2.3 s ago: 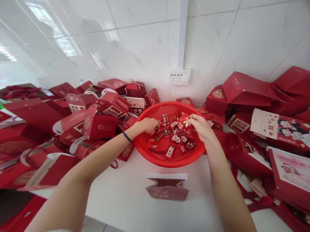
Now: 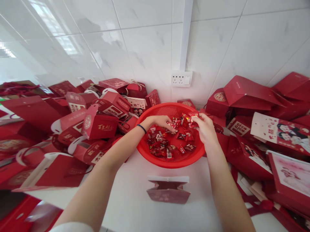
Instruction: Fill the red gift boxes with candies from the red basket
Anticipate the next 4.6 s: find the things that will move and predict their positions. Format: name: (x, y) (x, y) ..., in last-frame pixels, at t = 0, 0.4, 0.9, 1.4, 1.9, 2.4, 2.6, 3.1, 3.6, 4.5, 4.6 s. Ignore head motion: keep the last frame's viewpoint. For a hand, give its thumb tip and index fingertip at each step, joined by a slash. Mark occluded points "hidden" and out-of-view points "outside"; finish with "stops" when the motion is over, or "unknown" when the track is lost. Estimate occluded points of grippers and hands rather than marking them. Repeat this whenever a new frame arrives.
handful of red wrapped candies: (193, 119) (192, 119) (191, 120) (187, 119) (187, 119) (187, 118) (187, 118) (189, 119) (194, 119) stops
left hand: (174, 131)/(167, 129) (171, 121)/(168, 125) (173, 116)/(171, 119) (186, 115)/(185, 116) (161, 141)/(160, 136) (171, 135)/(166, 134) (173, 129)/(168, 129) (174, 125)/(169, 127) (174, 124)/(171, 125) (171, 119)/(175, 119) (169, 119)/(171, 121)

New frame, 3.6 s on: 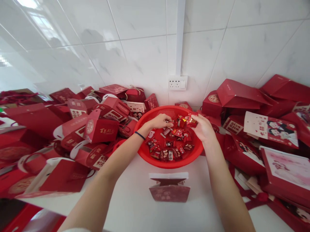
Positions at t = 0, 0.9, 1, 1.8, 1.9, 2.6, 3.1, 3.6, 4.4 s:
left hand: (173, 125)/(170, 127) (169, 121)/(173, 121) (168, 121)/(170, 123) (185, 115)/(184, 108) (189, 116)/(188, 109) (174, 128)/(179, 127) (168, 135)/(173, 136) (169, 145)/(175, 137) (175, 118)/(175, 113)

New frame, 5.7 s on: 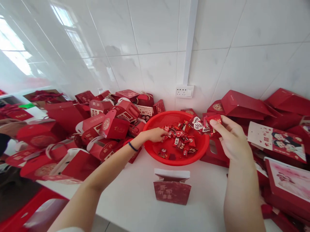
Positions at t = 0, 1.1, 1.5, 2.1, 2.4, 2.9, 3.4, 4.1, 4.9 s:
red gift box with gold characters: (172, 188) (172, 188) (172, 188) (176, 190) (175, 185) (178, 184) (177, 188) stops
handful of red wrapped candies: (207, 124) (209, 124) (208, 124) (207, 135) (209, 137) (196, 152) (183, 176) (170, 191) hidden
small orange-red wrapped candy: hidden hidden (175, 136) (173, 175) (174, 181) (175, 190) hidden hidden hidden
left hand: (164, 141)/(168, 141) (170, 144)/(165, 144) (177, 142)/(172, 135) (177, 178)/(177, 174) (168, 174)/(171, 172) (172, 187)/(174, 169) (170, 199)/(178, 169) (170, 204)/(175, 175) (166, 183)/(171, 180)
right hand: (209, 119)/(208, 119) (211, 119)/(210, 118) (210, 120)/(209, 121) (208, 130)/(206, 131) (210, 133)/(208, 134) (191, 154)/(191, 152) (179, 176)/(179, 182) (190, 176)/(187, 167) (187, 182)/(183, 177)

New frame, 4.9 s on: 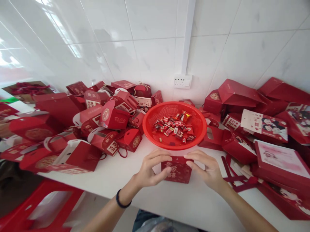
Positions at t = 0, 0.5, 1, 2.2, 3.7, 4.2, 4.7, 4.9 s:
red gift box with gold characters: (176, 169) (171, 163) (162, 86) hidden (161, 97) stops
red gift box with pink picture panel: (281, 163) (281, 163) (281, 163) (281, 163) (293, 169) (196, 162) (177, 159) (173, 163)
left hand: (169, 165)/(173, 162) (159, 147)/(163, 145) (156, 79)/(157, 80) unknown
right hand: (188, 162)/(184, 159) (195, 162)/(190, 153) (198, 152)/(195, 153) (193, 152)/(192, 158) (298, 147)/outside (209, 156)/(212, 158) (184, 163)/(186, 165) (182, 163)/(184, 165)

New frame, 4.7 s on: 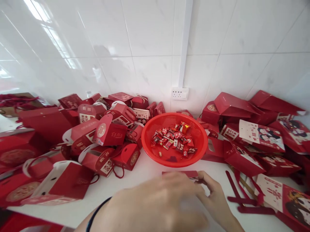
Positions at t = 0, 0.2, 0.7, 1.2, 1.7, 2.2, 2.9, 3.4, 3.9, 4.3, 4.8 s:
red gift box with pink picture panel: (182, 177) (177, 181) (174, 180) (177, 192) stops
handful of red and gold wrapped candies: hidden hidden hidden hidden (186, 141) (180, 134) (185, 128) (190, 126) stops
left hand: (184, 212)/(201, 217) (170, 173)/(178, 178) (170, 169)/(173, 171) (174, 178)/(182, 170) (168, 136)/(172, 136) (172, 145)/(172, 141) (182, 130)/(184, 124) (163, 132)/(166, 131) (162, 144)/(163, 139) (176, 130)/(175, 127) (188, 127)/(186, 124)
right hand: (190, 182)/(193, 184) (188, 182)/(190, 184) (185, 183)/(189, 186) (187, 156)/(178, 138) (184, 140)/(180, 141) (184, 134)/(181, 135) (180, 131)/(181, 127) (188, 125)/(190, 127) (187, 125)/(190, 126) (186, 126)/(188, 127) (186, 128)/(188, 127)

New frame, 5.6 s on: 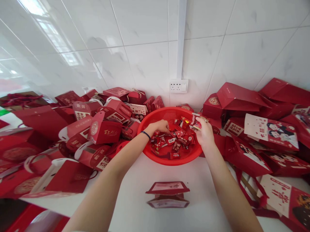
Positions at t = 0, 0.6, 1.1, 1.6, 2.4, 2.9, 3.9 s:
handful of red and gold wrapped candies: (196, 122) (195, 122) (191, 124) (188, 124) (191, 123) (193, 124) (204, 146)
left hand: (168, 135)/(167, 134) (170, 130)/(170, 129) (178, 120)/(178, 120) (183, 125)/(184, 124) (176, 159)/(180, 157) (172, 141)/(175, 139) (159, 185)/(167, 182)
right hand: (194, 117)/(196, 119) (192, 118)/(192, 120) (184, 121)/(186, 121) (182, 122)/(184, 122) (186, 120)/(192, 121) (190, 116)/(193, 118) (193, 150)/(191, 141)

